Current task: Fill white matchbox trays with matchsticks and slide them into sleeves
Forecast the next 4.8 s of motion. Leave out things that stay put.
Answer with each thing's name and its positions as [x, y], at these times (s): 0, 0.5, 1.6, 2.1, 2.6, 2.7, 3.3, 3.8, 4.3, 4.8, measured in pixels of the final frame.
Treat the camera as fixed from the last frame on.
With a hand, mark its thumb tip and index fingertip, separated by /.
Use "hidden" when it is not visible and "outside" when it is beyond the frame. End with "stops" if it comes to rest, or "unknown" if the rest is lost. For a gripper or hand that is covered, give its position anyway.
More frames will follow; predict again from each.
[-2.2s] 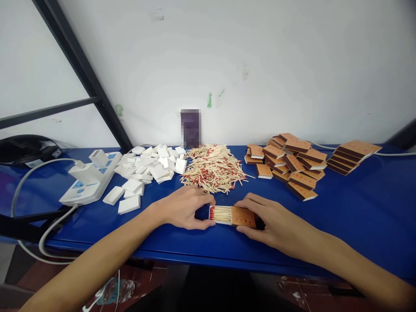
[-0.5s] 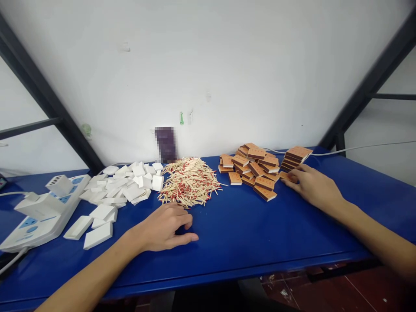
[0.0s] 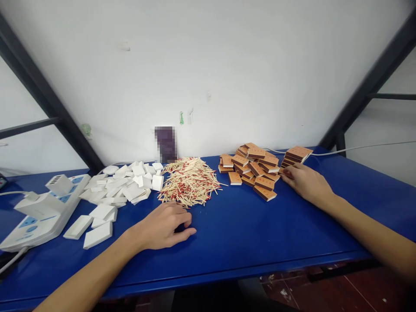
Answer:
brown matchbox sleeve: [265, 192] [265, 192] [265, 202] [242, 209] stops
white matchbox tray: [157, 183] [157, 183] [157, 183] [166, 180] [199, 240] [198, 246] stops
small bunch of red-tipped matches: hidden hidden hidden hidden hidden hidden [207, 198] [198, 219] [199, 222] [198, 226]
left hand: [194, 231]/[186, 232] [193, 227]/[184, 229] [155, 192]/[163, 174] [167, 189]/[169, 171] [202, 254]/[197, 239] [199, 248]/[196, 234] [183, 207]/[187, 209] [181, 213]/[188, 213] [186, 222]/[190, 216] [187, 223]/[190, 219]
right hand: [282, 174]/[287, 179] [273, 181]/[272, 181] [262, 211]/[264, 202] [239, 207]/[241, 204] [203, 205]/[201, 202] [203, 205]/[202, 204] [209, 199]/[206, 204] [199, 220]/[197, 226] [202, 218]/[201, 227] [203, 222]/[202, 226]

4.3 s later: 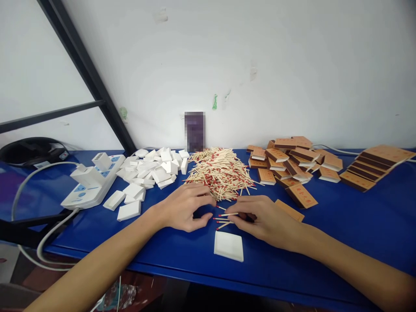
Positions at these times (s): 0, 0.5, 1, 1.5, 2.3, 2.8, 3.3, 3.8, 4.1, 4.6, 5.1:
small bunch of red-tipped matches: [226, 218] [224, 221] [224, 221] [224, 222] [225, 221] [226, 221] [225, 220] [226, 221] [226, 225] [230, 224] [226, 230]
left hand: [211, 215]/[215, 209] [213, 217]/[215, 212] [218, 224]/[213, 218] [215, 217]/[217, 220] [205, 204]/[199, 207] [227, 265]/[214, 238] [194, 194]/[191, 198] [194, 205]/[193, 202] [197, 208]/[196, 207] [224, 262]/[227, 235] [218, 225]/[214, 216]
right hand: [230, 214]/[227, 223] [231, 219]/[228, 222] [232, 213]/[227, 217] [232, 220]/[228, 225] [229, 224]/[231, 230] [230, 227]/[232, 231] [229, 226]/[233, 231] [229, 225]/[229, 225] [227, 227]/[229, 232] [232, 226]/[236, 229] [236, 213]/[237, 219]

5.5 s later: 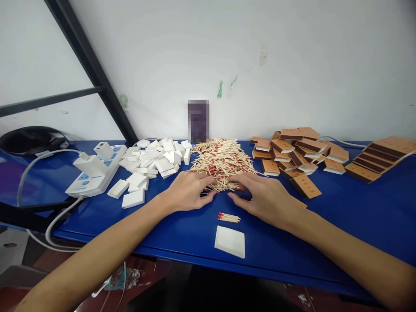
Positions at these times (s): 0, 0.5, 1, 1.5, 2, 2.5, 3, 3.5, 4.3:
small bunch of red-tipped matches: hidden hidden [234, 177] [230, 194] [229, 198] [231, 200] [227, 201] [231, 200] [229, 203]
left hand: [213, 191]/[214, 187] [212, 187]/[211, 189] [214, 188]/[216, 190] [222, 196]/[222, 195] [218, 196]/[224, 194] [221, 199]/[223, 199] [222, 201]/[218, 202] [226, 198]/[220, 200] [222, 204]/[220, 204]
right hand: [231, 191]/[228, 182] [227, 186]/[222, 185] [237, 177]/[233, 177] [233, 195]/[232, 200] [232, 192]/[232, 200] [245, 196]/[241, 200] [248, 203]/[244, 206] [240, 200]/[240, 204] [234, 199]/[225, 205]

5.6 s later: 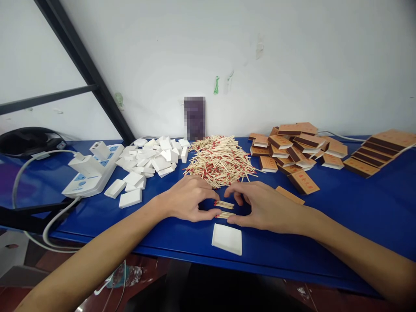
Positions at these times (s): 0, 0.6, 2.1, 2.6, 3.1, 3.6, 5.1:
white matchbox tray: [227, 239] [227, 239] [227, 239] [227, 239] [227, 239] [228, 238] [227, 223]
small bunch of red-tipped matches: [226, 215] [224, 203] [223, 201] [224, 201] [227, 199] [233, 229] [225, 225]
left hand: [221, 212]/[218, 204] [216, 204]/[215, 204] [216, 203]/[214, 199] [217, 202]/[212, 197] [218, 202]/[215, 196] [219, 256]/[216, 227] [223, 236]/[211, 216]
right hand: [227, 219]/[228, 202] [228, 204]/[225, 200] [227, 202]/[226, 206] [225, 202]/[225, 205] [228, 200]/[227, 204] [239, 228]/[238, 236] [234, 225]/[236, 235]

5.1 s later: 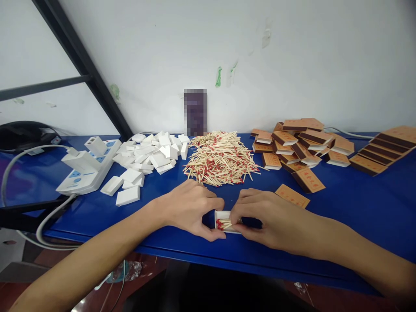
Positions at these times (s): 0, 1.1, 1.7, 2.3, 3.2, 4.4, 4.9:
small bunch of red-tipped matches: [226, 224] [224, 228] [229, 235] stops
left hand: [225, 236]/[212, 214] [226, 239]/[211, 214] [210, 188]/[209, 190] [192, 184]/[198, 183] [205, 192]/[207, 192] [215, 194]/[213, 195] [214, 194]/[211, 195]
right hand: [236, 224]/[238, 235] [232, 226]/[228, 237] [237, 191]/[231, 193] [221, 190]/[212, 184] [230, 196]/[229, 201] [233, 201]/[229, 206] [234, 199]/[228, 200]

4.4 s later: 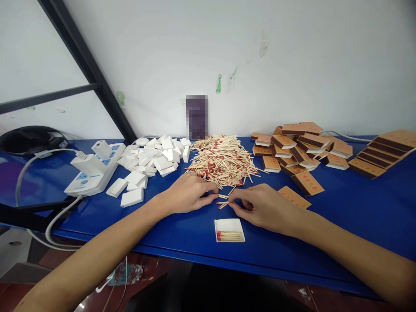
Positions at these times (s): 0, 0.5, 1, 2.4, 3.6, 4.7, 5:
left hand: [216, 196]/[214, 197] [215, 196]/[212, 197] [219, 204]/[214, 198] [205, 196]/[210, 197] [215, 201]/[220, 198] [194, 192]/[195, 193] [195, 194]/[196, 197]
right hand: [234, 203]/[230, 207] [235, 201]/[228, 202] [236, 202]/[236, 204] [238, 206]/[242, 211] [237, 199]/[248, 202] [241, 189]/[234, 189] [237, 188]/[236, 192]

